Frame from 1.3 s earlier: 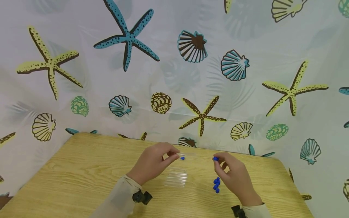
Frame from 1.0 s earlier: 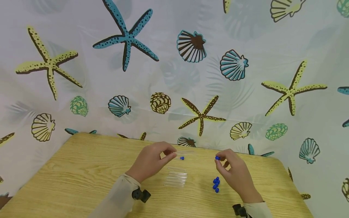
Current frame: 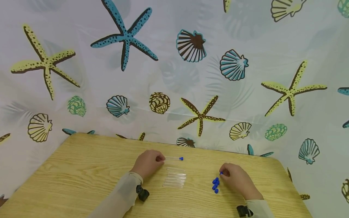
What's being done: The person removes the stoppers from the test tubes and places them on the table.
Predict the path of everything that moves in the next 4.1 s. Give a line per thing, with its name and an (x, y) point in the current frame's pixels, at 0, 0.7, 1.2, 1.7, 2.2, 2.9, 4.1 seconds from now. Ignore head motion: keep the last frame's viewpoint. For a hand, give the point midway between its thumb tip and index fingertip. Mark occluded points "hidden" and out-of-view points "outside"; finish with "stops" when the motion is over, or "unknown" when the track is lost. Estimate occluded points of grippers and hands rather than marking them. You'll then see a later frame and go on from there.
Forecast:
clear test tube: (171, 160) (174, 167) (175, 168) stops
left hand: (157, 156) (159, 160) (161, 160) (159, 159) (154, 148) (148, 140) (149, 144)
right hand: (206, 169) (206, 172) (205, 172) (205, 172) (208, 169) (205, 164) (205, 160)

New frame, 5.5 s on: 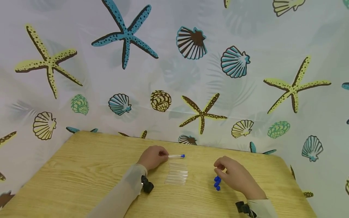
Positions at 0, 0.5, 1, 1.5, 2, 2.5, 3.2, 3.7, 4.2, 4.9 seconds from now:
clear test tube: (174, 156) (182, 150) (197, 158) (199, 160) (199, 160) (198, 160) stops
blue stopper: (183, 156) (193, 150) (210, 160) (212, 162) (212, 161) (210, 161) stops
left hand: (160, 152) (167, 146) (178, 153) stops
right hand: (201, 162) (199, 160) (197, 155) (198, 158) (197, 156) stops

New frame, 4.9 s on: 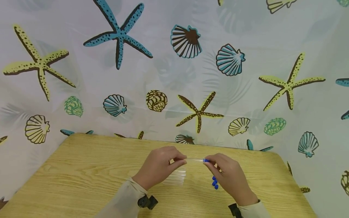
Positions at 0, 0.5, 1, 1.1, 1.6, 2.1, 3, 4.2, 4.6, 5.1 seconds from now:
clear test tube: (194, 160) (193, 160) (194, 161) (193, 161) (193, 162) (193, 162) (190, 159) (174, 158) (174, 161) (176, 162)
blue stopper: (206, 160) (205, 163) (205, 163) (205, 164) (205, 165) (206, 163) (209, 160) (224, 170) (224, 172) (224, 174)
left hand: (176, 156) (176, 154) (176, 156) (176, 156) (175, 156) (176, 156) (174, 154) (159, 152) (160, 154) (161, 155)
right hand: (193, 157) (191, 159) (192, 160) (192, 161) (191, 161) (192, 159) (195, 156) (209, 165) stops

